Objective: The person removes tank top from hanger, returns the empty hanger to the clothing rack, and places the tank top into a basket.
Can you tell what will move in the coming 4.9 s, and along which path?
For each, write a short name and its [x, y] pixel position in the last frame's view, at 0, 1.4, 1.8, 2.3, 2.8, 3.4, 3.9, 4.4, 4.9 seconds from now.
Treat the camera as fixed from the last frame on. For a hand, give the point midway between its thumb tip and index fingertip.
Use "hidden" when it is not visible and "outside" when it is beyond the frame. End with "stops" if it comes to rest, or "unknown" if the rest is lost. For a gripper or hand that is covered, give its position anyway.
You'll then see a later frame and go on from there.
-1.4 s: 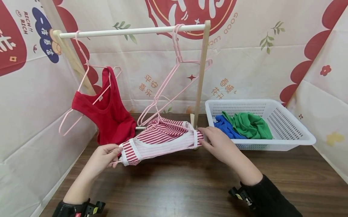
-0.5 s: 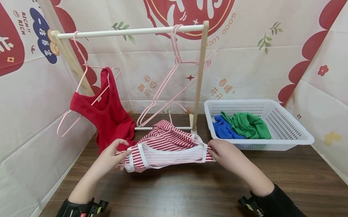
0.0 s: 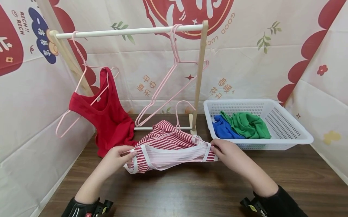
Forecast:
pink plastic hanger: [178, 133] [197, 136] [204, 133] [210, 132] [213, 131] [205, 134] [203, 134] [193, 133] [181, 124]
left hand: [143, 153] [154, 150] [150, 144] [138, 138] [139, 138] [150, 140] [152, 148] [138, 140] [124, 137]
right hand: [215, 148] [208, 137] [214, 134] [221, 131] [222, 131] [216, 134] [213, 135] [210, 137] [213, 137]

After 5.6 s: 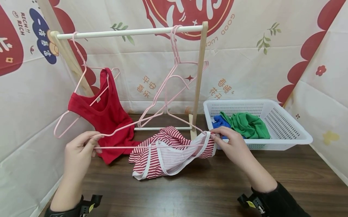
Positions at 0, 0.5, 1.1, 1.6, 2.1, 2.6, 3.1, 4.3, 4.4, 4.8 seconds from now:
pink plastic hanger: [165, 116] [160, 114] [158, 113] [152, 108] [144, 98] [115, 84] [87, 75] [142, 62] [144, 61] [155, 59]
left hand: [107, 135] [101, 134] [97, 135] [92, 137] [88, 135] [70, 134] [59, 134] [108, 113] [110, 111] [122, 106]
right hand: [216, 134] [213, 130] [213, 131] [211, 134] [210, 137] [210, 139] [210, 140] [202, 146] [201, 147] [198, 147]

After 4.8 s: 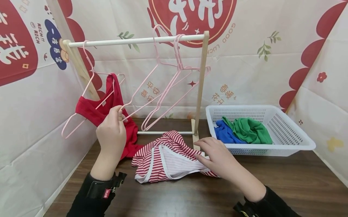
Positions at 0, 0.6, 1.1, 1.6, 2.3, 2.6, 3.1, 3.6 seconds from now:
pink plastic hanger: [159, 65] [169, 72] [172, 70] stops
left hand: [127, 109] [135, 110] [135, 112] [149, 127] [163, 147] stops
right hand: [200, 150] [198, 150] [195, 150] [190, 151] [178, 169] [180, 163] [186, 156] [193, 149]

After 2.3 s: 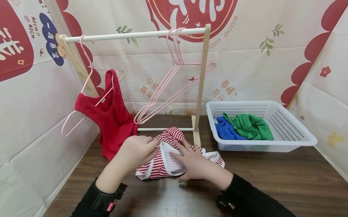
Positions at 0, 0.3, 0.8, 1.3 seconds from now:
right hand: [178, 166] [180, 160] [186, 153] [194, 146]

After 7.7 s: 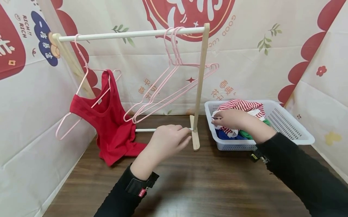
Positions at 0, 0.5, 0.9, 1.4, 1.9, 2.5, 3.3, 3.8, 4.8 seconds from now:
pink plastic hanger: [89, 71] [89, 71] [89, 71] [89, 71] [89, 71] [89, 71] [89, 71] [89, 71] [90, 64]
left hand: [195, 134] [183, 124] [176, 122] [169, 122] [164, 123] [128, 110] [85, 107] [74, 113] [79, 113]
right hand: [218, 121] [209, 123] [206, 123] [204, 124] [200, 129] [200, 134] [198, 136] stops

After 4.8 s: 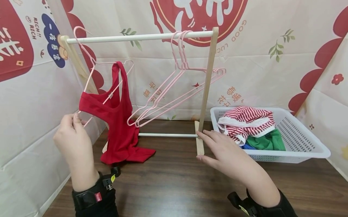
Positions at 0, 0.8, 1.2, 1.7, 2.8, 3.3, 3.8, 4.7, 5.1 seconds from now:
red tank top: [116, 117] [123, 117] [124, 123] [128, 130] [139, 142] [145, 145] [146, 148] [151, 151] [154, 150]
pink plastic hanger: [96, 66] [114, 67] [122, 77] [129, 87] [151, 110] [165, 116] [172, 122] [184, 131] [188, 130]
left hand: [83, 115] [86, 115] [89, 121] [96, 125] [114, 133] [126, 134] [132, 136] [140, 140] [142, 140]

